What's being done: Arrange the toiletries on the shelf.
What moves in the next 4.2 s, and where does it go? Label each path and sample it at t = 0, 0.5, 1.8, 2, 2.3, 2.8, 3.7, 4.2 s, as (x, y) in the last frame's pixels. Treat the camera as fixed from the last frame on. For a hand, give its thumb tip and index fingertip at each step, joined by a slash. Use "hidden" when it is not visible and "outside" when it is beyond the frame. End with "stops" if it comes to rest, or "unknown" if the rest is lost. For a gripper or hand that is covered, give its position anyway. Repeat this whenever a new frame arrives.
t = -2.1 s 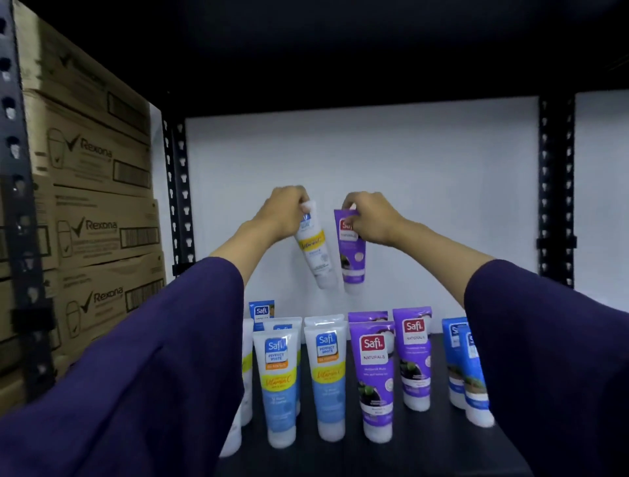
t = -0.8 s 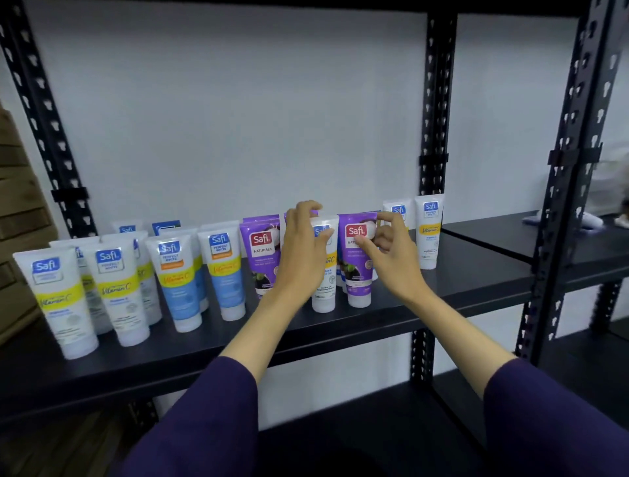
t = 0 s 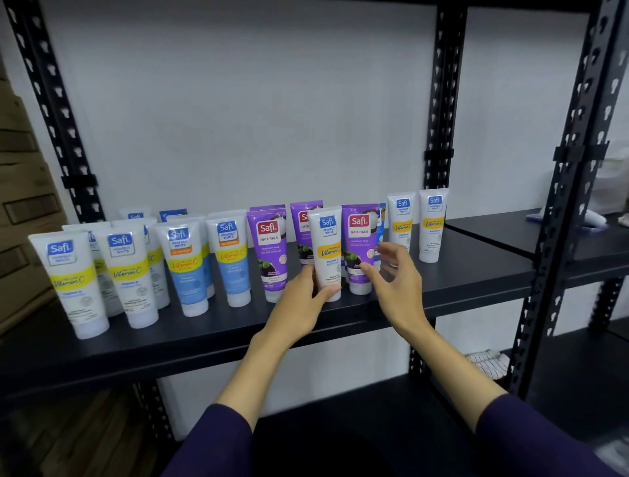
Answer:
white Safi tube with yellow band: (327, 254) (327, 253) (398, 241) (399, 242) (419, 238) (461, 227) (434, 230) (411, 233)
purple Safi Naturals tube: (360, 249) (360, 249) (317, 247) stops
left hand: (336, 283)/(325, 262) (315, 294)/(316, 296) (333, 274)/(302, 259) (343, 276)/(304, 252) (378, 271)/(355, 244) (373, 266)/(342, 249) (373, 268)/(344, 256) (371, 268)/(342, 256)
right hand: (364, 262)/(379, 243) (316, 267)/(337, 246) (381, 269)/(403, 252) (380, 269)/(405, 250) (402, 264)/(422, 250) (447, 254)/(464, 246) (420, 261)/(439, 253) (399, 264)/(419, 252)

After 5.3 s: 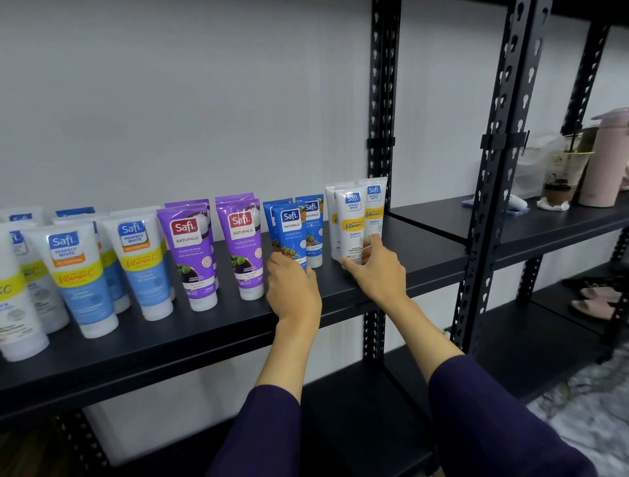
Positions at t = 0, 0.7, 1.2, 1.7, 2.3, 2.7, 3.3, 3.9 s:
white Safi tube with yellow band: (11, 218) (11, 218) (11, 218) (11, 218) (11, 218) (23, 226) outside outside
blue Safi Naturals tube: (76, 211) (76, 211) (76, 211) (76, 211) (76, 211) (82, 236) (53, 160) (84, 142)
left hand: (308, 265)/(278, 254) (308, 281)/(278, 262) (232, 260)/(228, 255) outside (11, 191)/(21, 181) (19, 226)/(37, 219) outside outside
right hand: (341, 256)/(362, 243) (353, 257)/(360, 249) (267, 265)/(266, 254) (57, 186)/(56, 170) (49, 198)/(43, 184) (54, 221)/(56, 212) (41, 133)/(36, 125) (46, 76)/(55, 64)

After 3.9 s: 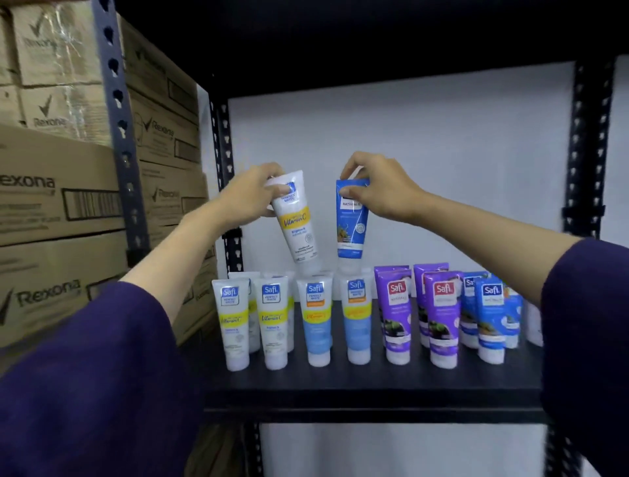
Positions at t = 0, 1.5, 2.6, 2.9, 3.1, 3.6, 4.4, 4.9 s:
white Safi tube with yellow band: (296, 221) (315, 329) (452, 330) (453, 330) (452, 330) (453, 330) (445, 328) (445, 328)
blue Safi Naturals tube: (352, 224) (366, 331) (524, 327) (524, 329) (522, 329) (531, 321) stops
left hand: (284, 187)/(285, 189) (330, 343)/(311, 319) (471, 358)/(444, 324) (470, 358)/(444, 328) (470, 358)/(444, 329) (471, 357)/(446, 330) (464, 355)/(435, 328) (463, 355)/(433, 326)
right hand: (341, 185)/(345, 177) (346, 355)/(373, 322) (508, 349)/(546, 312) (508, 356)/(556, 329) (512, 361)/(545, 334) (523, 351)/(548, 333) (479, 343)/(505, 324) (470, 340)/(499, 324)

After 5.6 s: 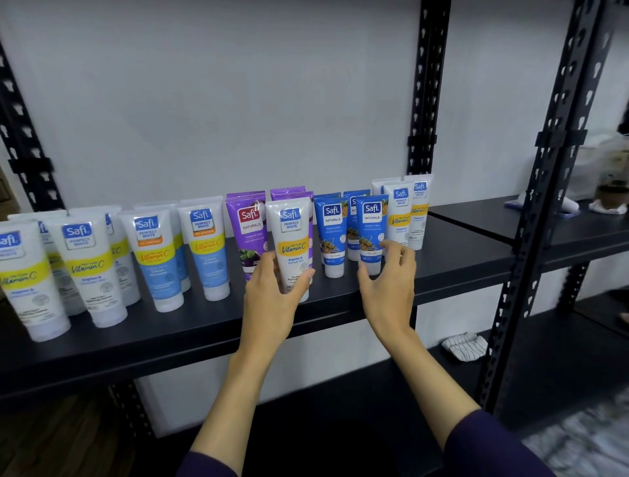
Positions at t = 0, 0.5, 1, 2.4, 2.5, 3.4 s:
white Safi tube with yellow band: (293, 249) (293, 249) (295, 248) (423, 220) (429, 220) (431, 216)
left hand: (311, 271)/(288, 249) (312, 273)/(285, 250) (276, 291)/(275, 294) (369, 276)/(361, 273) stops
right hand: (362, 264)/(382, 242) (360, 259)/(372, 244) (287, 257)/(306, 237) (411, 244)/(432, 226) (420, 244)/(437, 226) (420, 244)/(436, 230)

